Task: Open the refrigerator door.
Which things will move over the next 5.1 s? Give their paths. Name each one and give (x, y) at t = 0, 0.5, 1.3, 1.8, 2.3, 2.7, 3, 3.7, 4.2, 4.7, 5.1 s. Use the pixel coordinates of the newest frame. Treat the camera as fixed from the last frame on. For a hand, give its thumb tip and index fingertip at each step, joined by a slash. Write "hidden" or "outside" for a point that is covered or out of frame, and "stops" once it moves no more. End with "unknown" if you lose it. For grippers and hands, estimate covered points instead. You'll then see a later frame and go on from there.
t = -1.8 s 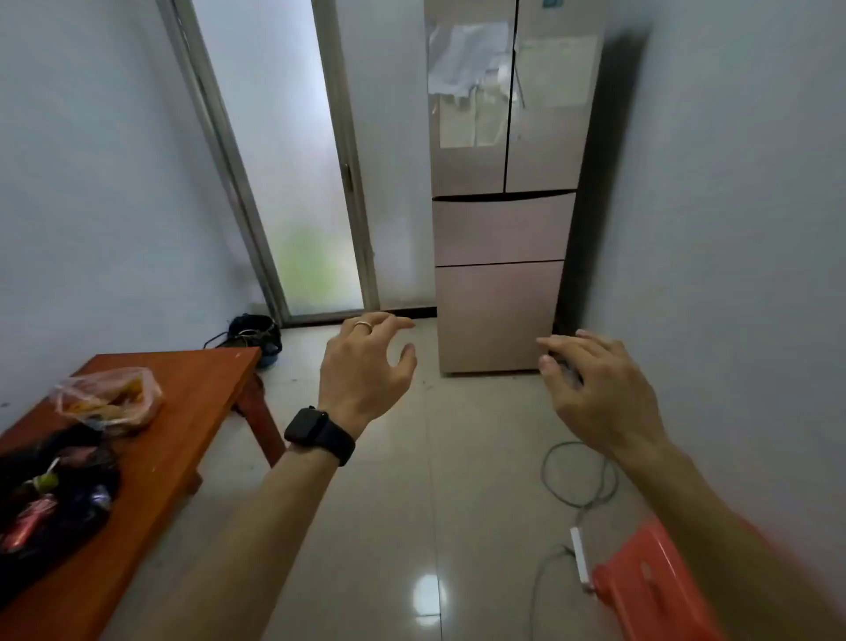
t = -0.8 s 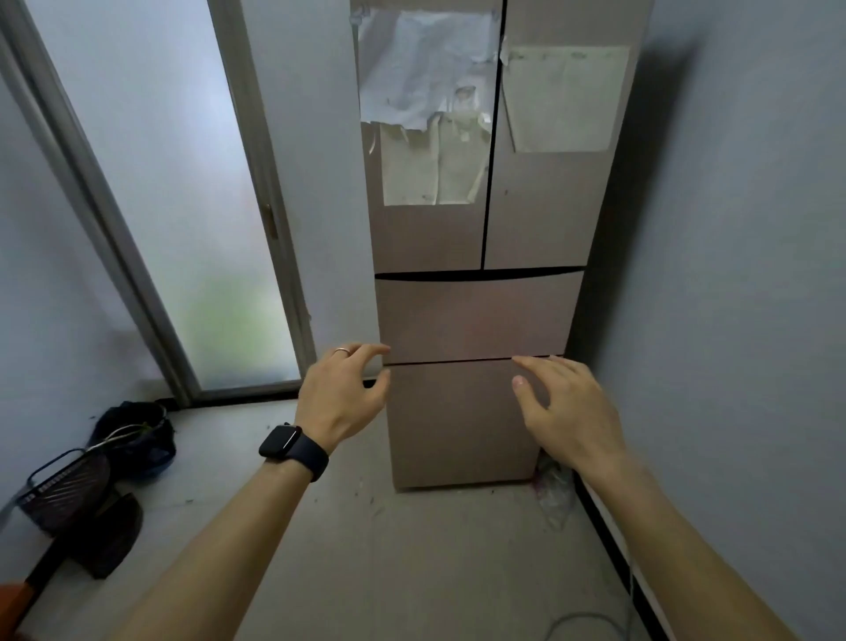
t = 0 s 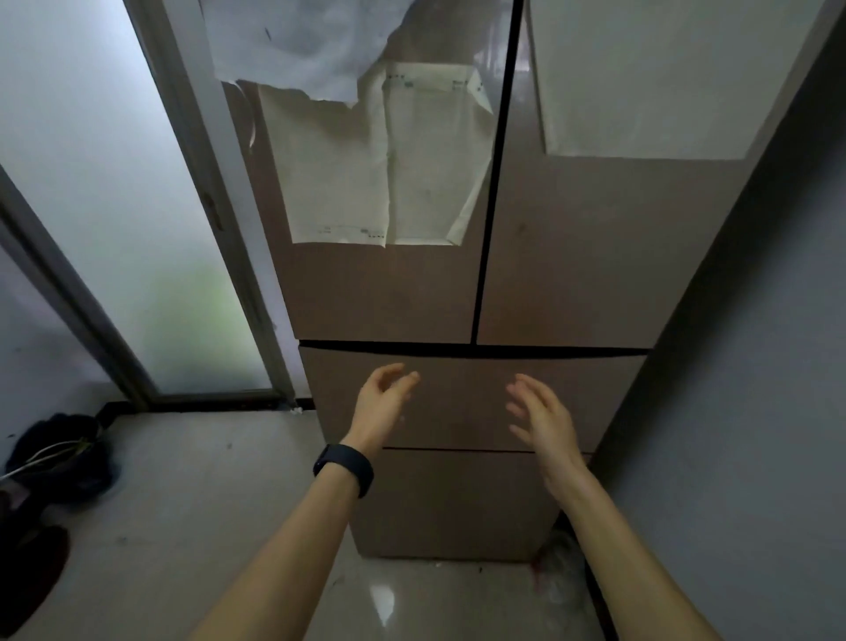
left upper refrigerator door: (370, 145) (365, 172) (358, 153) (349, 170) (373, 91) stops
right upper refrigerator door: (634, 145) (605, 180) (632, 166) (663, 203) (729, 191) outside outside outside outside outside outside
left hand: (414, 374)/(407, 367) (415, 313)/(423, 342) (402, 328)/(420, 352) (372, 352)/(383, 378) (537, 325)/(530, 294) (627, 272)/(603, 250) (744, 326)/(710, 292) outside outside (610, 425)/(607, 391) (427, 330)/(380, 286)
right hand: (517, 385)/(514, 375) (553, 301)/(523, 336) (568, 317)/(526, 345) (610, 351)/(561, 383) (595, 353)/(696, 308) (664, 367)/(752, 303) (783, 403)/outside outside outside (686, 464)/(673, 434) (501, 349)/(499, 301)

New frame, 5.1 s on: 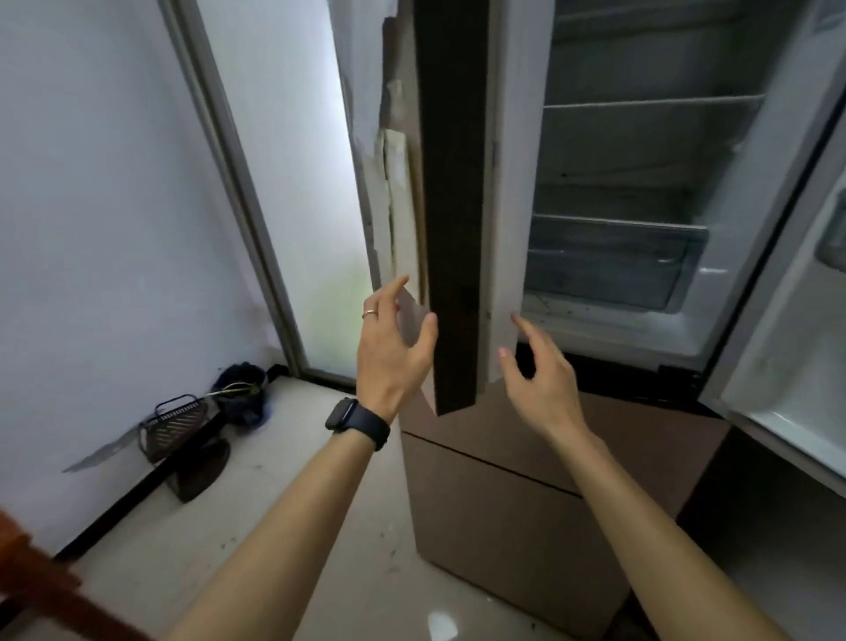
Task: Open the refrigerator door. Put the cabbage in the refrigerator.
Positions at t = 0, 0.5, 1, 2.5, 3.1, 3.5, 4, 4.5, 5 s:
left upper refrigerator door: (456, 172) (449, 142) (314, 159) (274, 170) hidden hidden hidden hidden hidden
left hand: (434, 316)/(407, 277) (439, 306)/(401, 248) (295, 317)/(278, 269) (213, 349)/(213, 316) outside unknown
right hand: (503, 349)/(515, 310) (476, 295)/(513, 248) (361, 378)/(370, 324) (275, 352)/(279, 321) outside outside unknown

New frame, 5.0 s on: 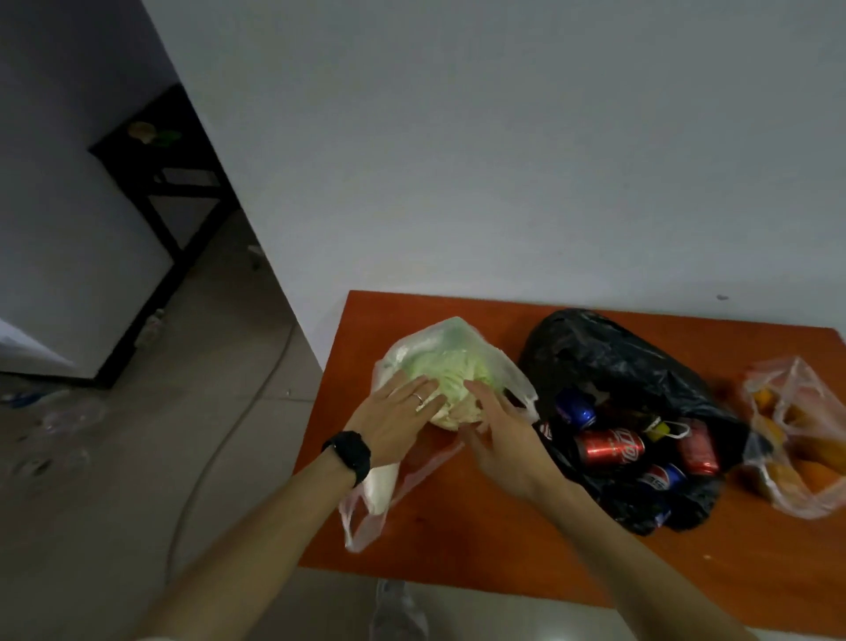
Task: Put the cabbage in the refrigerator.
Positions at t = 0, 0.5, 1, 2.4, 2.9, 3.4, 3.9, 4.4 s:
green cabbage: (449, 383) (449, 383) (449, 383) (449, 383) (471, 357) (485, 383) (513, 404) (509, 419)
clear plastic vegetable bag: (430, 423) (427, 410) (444, 409) (470, 371) (461, 378) (467, 392) (497, 404) (497, 404)
left hand: (410, 423)/(440, 391) (419, 359)/(431, 327) (429, 337)/(440, 314) (456, 309)/(462, 310) (440, 358)/(467, 316) (445, 356)/(477, 332) (509, 359)/(500, 357) (507, 360)/(496, 384)
right hand: (463, 423)/(467, 378) (476, 369)/(480, 333) (498, 373)/(492, 333) (519, 321)/(512, 314) (452, 308)/(477, 316) (486, 394)/(513, 364) (518, 435)/(546, 399) (536, 461)/(563, 402)

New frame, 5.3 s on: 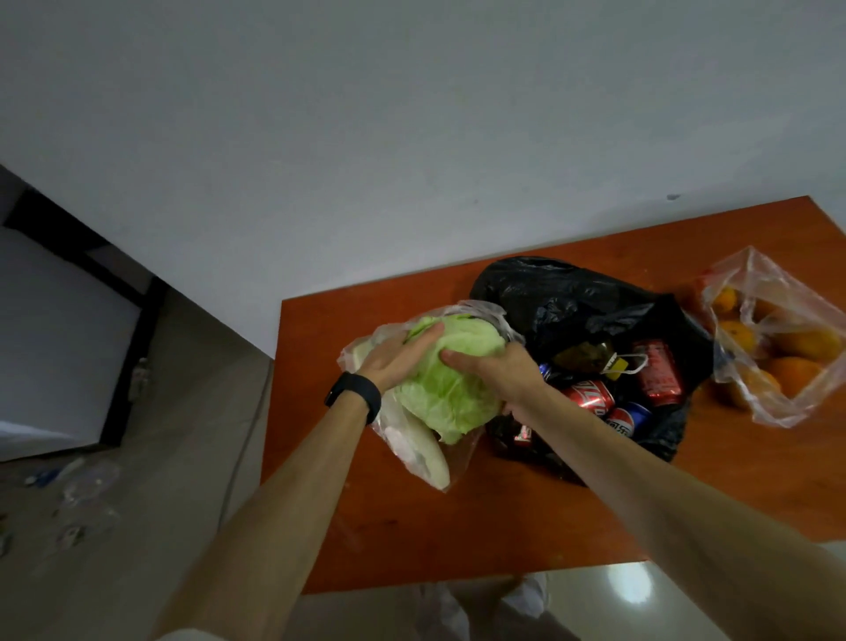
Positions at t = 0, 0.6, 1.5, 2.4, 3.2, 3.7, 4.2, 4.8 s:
green cabbage: (449, 375) (754, 123) hidden hidden hidden hidden hidden hidden
left hand: (449, 319)/(430, 325) outside unknown
right hand: (436, 348)/(480, 352) outside/(817, 128) unknown

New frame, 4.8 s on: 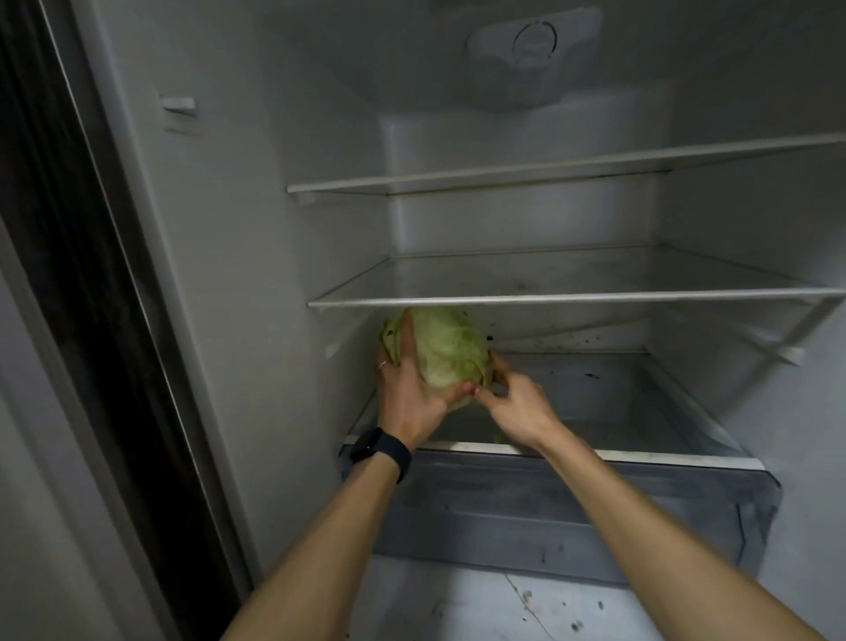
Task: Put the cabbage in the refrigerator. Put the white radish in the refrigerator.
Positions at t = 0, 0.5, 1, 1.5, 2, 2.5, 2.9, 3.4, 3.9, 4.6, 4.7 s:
green cabbage: (439, 354) (424, 351) (422, 353) (407, 368) stops
left hand: (481, 381)/(406, 314) (460, 375)/(393, 311) (439, 400)/(405, 336) outside unknown
right hand: (467, 385)/(482, 353) (475, 418)/(487, 391) (497, 462)/(508, 429) outside unknown

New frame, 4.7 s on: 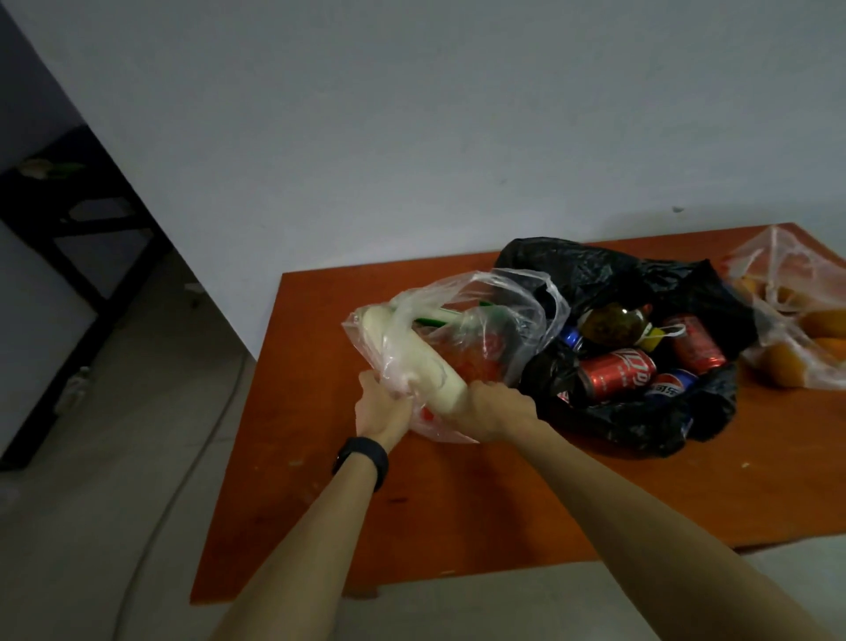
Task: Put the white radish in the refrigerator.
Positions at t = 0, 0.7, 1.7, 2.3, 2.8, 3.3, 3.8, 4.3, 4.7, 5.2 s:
white radish: (412, 358) (545, 216) hidden hidden hidden hidden hidden hidden hidden hidden
clear plastic vegetable bag: (456, 346) (434, 380) hidden hidden hidden hidden hidden hidden hidden hidden
left hand: (412, 389)/(382, 374) (495, 297)/(473, 176) unknown
right hand: (422, 415)/(471, 399) (577, 144)/(693, 174) unknown

